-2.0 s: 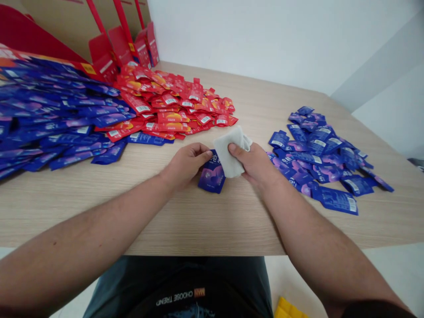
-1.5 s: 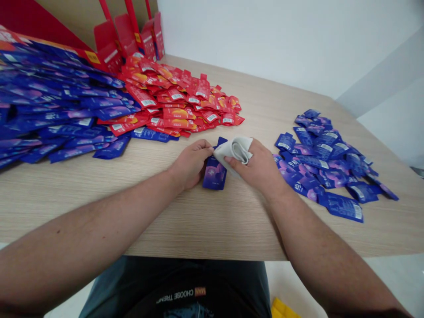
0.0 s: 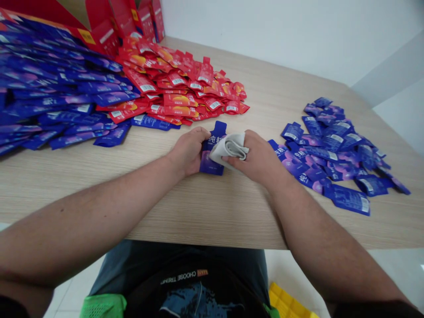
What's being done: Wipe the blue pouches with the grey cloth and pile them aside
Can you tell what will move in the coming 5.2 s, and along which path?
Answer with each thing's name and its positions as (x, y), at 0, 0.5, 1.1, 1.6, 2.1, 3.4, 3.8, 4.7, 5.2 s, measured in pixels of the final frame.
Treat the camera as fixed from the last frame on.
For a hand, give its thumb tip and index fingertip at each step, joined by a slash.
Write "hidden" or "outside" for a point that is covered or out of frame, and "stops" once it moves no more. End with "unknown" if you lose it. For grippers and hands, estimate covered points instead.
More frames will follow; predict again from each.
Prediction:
folded grey cloth: (229, 149) (230, 149) (236, 140) (212, 169) (250, 128) (235, 141) (240, 136) (219, 162) (220, 156)
blue pouch: (212, 153) (211, 149) (217, 162) (218, 146) (225, 161) (218, 164) (224, 159) (222, 140) (221, 137)
left hand: (212, 137)/(206, 136) (211, 135)/(212, 132) (218, 142)/(213, 142) (214, 141)/(211, 141) (222, 144)/(215, 144) (224, 133)/(219, 139) (223, 139)/(216, 142) (215, 141)/(212, 139) (214, 140)/(212, 139)
right hand: (220, 162)/(225, 156) (223, 162)/(228, 154) (225, 149)/(231, 143) (210, 180)/(211, 171) (238, 132)/(246, 124) (228, 141)/(224, 135) (233, 134)/(232, 131) (216, 166)/(218, 157) (215, 166)/(217, 158)

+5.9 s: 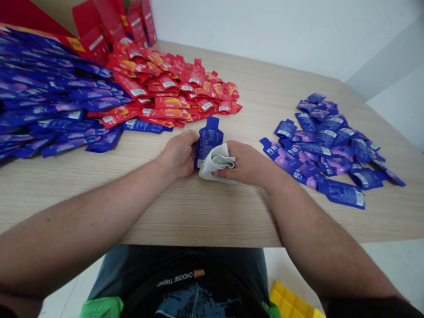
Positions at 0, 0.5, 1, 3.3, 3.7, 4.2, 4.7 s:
folded grey cloth: (217, 163) (239, 133) (252, 125) (262, 117) (226, 152) (225, 150) (234, 140)
blue pouch: (208, 144) (217, 165) (203, 140) (138, 132) stops
blue pouch: (278, 155) (278, 155) hidden hidden (228, 174) (211, 162) (210, 159)
left hand: (203, 137)/(201, 134) (215, 147)/(210, 148) (191, 132)/(192, 136) unknown
right hand: (216, 166)/(218, 156) (225, 139)/(232, 131) (242, 128)/(247, 124) (255, 114)/(258, 105) (221, 153)/(222, 141) (218, 151)/(219, 148) (225, 138)/(231, 134)

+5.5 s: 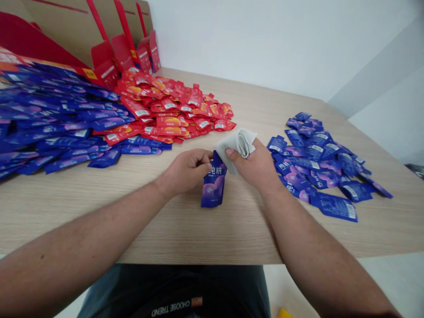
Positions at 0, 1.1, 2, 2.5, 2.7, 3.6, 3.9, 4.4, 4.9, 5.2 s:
folded grey cloth: (236, 147) (213, 173) (220, 167) (242, 147) (225, 156) (228, 153) (230, 153) (227, 155) (219, 163) (209, 172)
blue pouch: (213, 183) (208, 159) (204, 155) (219, 161) (202, 171) (212, 168) (214, 177) (214, 179) (208, 173) (206, 164)
left hand: (211, 167)/(203, 171) (204, 157)/(198, 156) (199, 151)/(193, 151) (211, 152)/(203, 155) (216, 158)/(209, 156) (208, 156)/(201, 157) (213, 161)/(205, 162) (214, 163)/(205, 162) (207, 157)/(199, 156) (204, 156)/(198, 156)
right hand: (224, 152)/(228, 144) (211, 178)/(213, 171) (214, 177)/(216, 167) (230, 147)/(229, 143) (216, 158)/(218, 155) (217, 159)/(223, 153) (221, 154)/(227, 145) (219, 156)/(225, 146) (210, 170)/(215, 161) (204, 180)/(209, 171)

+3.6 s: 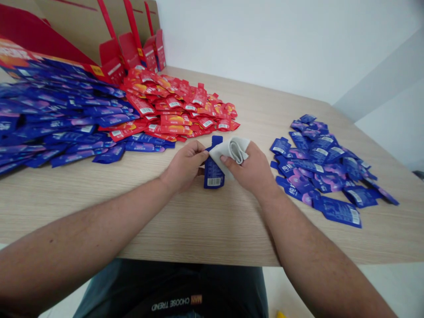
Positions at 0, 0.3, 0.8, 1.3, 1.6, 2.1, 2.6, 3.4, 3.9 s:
folded grey cloth: (231, 153) (233, 153) (230, 155) (222, 162) (212, 171) (217, 163) (218, 176) (231, 152) (232, 157)
blue pouch: (214, 168) (216, 176) (217, 179) (211, 173) (208, 164) (209, 172) (208, 161) (208, 168) (184, 134)
left hand: (211, 155)/(204, 156) (216, 160)/(208, 161) (217, 162)/(208, 161) (210, 156)/(202, 155) (207, 155)/(201, 155) (208, 154)/(201, 154) (204, 151)/(197, 151) (210, 149)/(204, 151) (177, 129)/(178, 132)
right hand: (220, 159)/(226, 152) (224, 154)/(230, 145) (222, 156)/(228, 146) (212, 169)/(217, 160) (206, 179)/(211, 171) (208, 175)/(212, 167) (215, 182)/(215, 174) (223, 155)/(222, 151) (223, 157)/(226, 155)

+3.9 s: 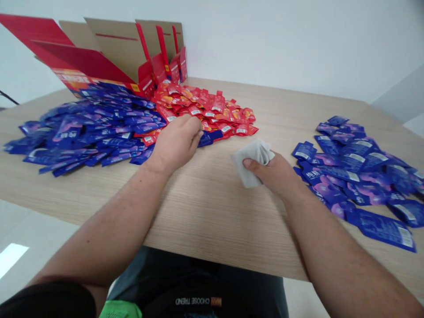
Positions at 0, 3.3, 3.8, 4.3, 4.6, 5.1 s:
folded grey cloth: (252, 161) hidden (245, 167) (256, 156) (250, 158) (240, 163)
blue pouch: (207, 139) hidden (171, 158) stops
blue pouch: hidden (239, 155) (226, 179) (233, 167) (229, 167) (230, 164)
left hand: (200, 134)/(201, 137) (247, 117)/(236, 118) (234, 149)/(227, 150) (234, 153)/(226, 157) (231, 152)/(225, 156) (231, 153)/(223, 156)

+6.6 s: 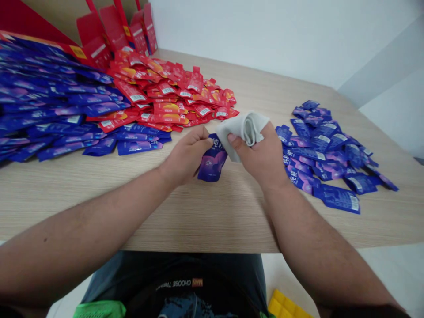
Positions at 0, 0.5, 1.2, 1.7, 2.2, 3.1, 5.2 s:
folded grey cloth: (242, 133) (247, 130) (239, 134) (241, 133) (215, 152) (254, 129) hidden
blue pouch: (213, 161) (216, 144) (219, 150) (217, 161) (210, 143) (219, 153) hidden
left hand: (214, 142)/(206, 144) (212, 130)/(204, 136) (214, 135)/(209, 143) (214, 146)/(207, 151) (209, 139)/(202, 141) (213, 140)/(207, 146) (272, 164)/(270, 156)
right hand: (228, 136)/(234, 125) (240, 125)/(238, 123) (225, 136)/(232, 126) (226, 138)/(233, 124) (209, 158)/(211, 148) (241, 132)/(247, 126) unknown

